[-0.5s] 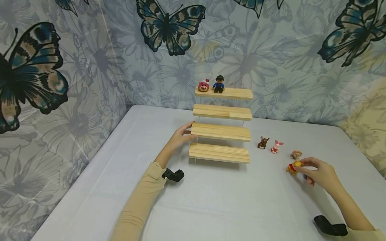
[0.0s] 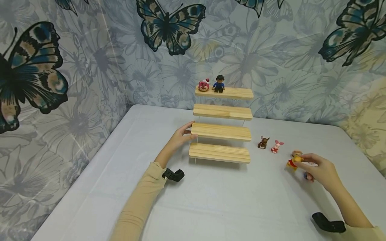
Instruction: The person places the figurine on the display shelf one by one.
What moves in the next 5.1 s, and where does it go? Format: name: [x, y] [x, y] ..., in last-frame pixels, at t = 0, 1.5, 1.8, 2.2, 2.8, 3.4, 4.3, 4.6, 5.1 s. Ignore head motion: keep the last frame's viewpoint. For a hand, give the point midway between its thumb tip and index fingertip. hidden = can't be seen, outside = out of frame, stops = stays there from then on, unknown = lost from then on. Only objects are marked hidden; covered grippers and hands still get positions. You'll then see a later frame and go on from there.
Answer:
yellow Winnie the Pooh figurine: [293, 163] [289, 137] [286, 131] [281, 125] [269, 115] [260, 98] [248, 87] [243, 85] [239, 85]
right hand: [304, 159] [299, 133] [297, 127] [291, 122] [279, 111] [270, 94] [257, 81] [252, 78] [247, 79]

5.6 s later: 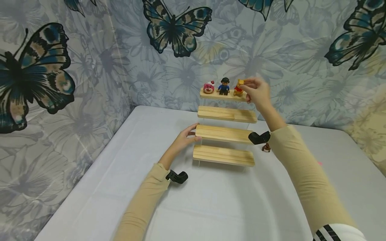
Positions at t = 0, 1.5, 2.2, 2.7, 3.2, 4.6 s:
right hand: [247, 82] [249, 83] [262, 83] [272, 93] [293, 108] [321, 148]

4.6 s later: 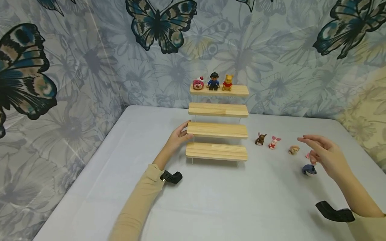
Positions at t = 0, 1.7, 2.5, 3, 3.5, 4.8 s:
blue Eeyore figurine: [309, 170] [309, 170] [308, 170] [309, 170] hidden [293, 142]
right hand: [310, 139] [316, 169] stops

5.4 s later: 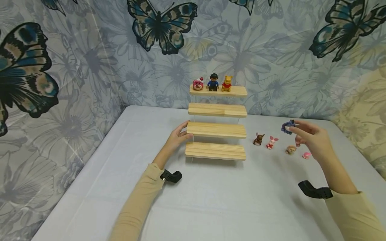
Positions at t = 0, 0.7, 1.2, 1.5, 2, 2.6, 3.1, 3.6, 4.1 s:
blue Eeyore figurine: [288, 127] [270, 114] [261, 103] [258, 99] [252, 93] [247, 89] [242, 88] stops
right hand: [298, 125] [280, 111] [270, 100] [267, 95] [260, 88] [254, 85] [250, 84] stops

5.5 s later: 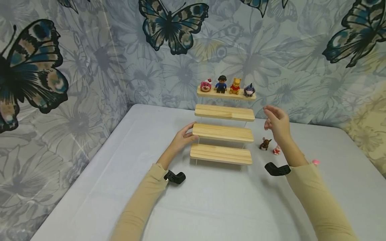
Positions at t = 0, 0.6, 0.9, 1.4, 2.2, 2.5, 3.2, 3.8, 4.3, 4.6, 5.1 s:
brown kangaroo figurine: [265, 144] [265, 144] [265, 144] [265, 144] [264, 144] [264, 144] [266, 140] [261, 135] [258, 130] [254, 126] [235, 117]
right hand: [271, 108] [272, 124] [272, 129] [272, 135] [271, 139] [272, 138] [272, 134] [270, 129] [268, 123] [262, 118] [243, 109]

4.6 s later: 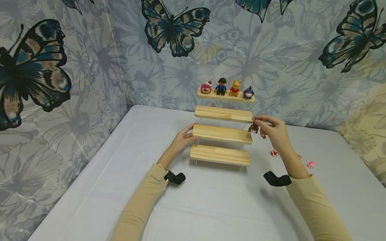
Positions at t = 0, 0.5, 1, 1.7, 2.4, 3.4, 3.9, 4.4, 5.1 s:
brown kangaroo figurine: [254, 127] [237, 118] [217, 110] [204, 108] stops
right hand: [261, 120] [242, 110] [223, 103] [209, 99] [208, 98] [210, 98] [210, 98] [211, 99] [217, 104]

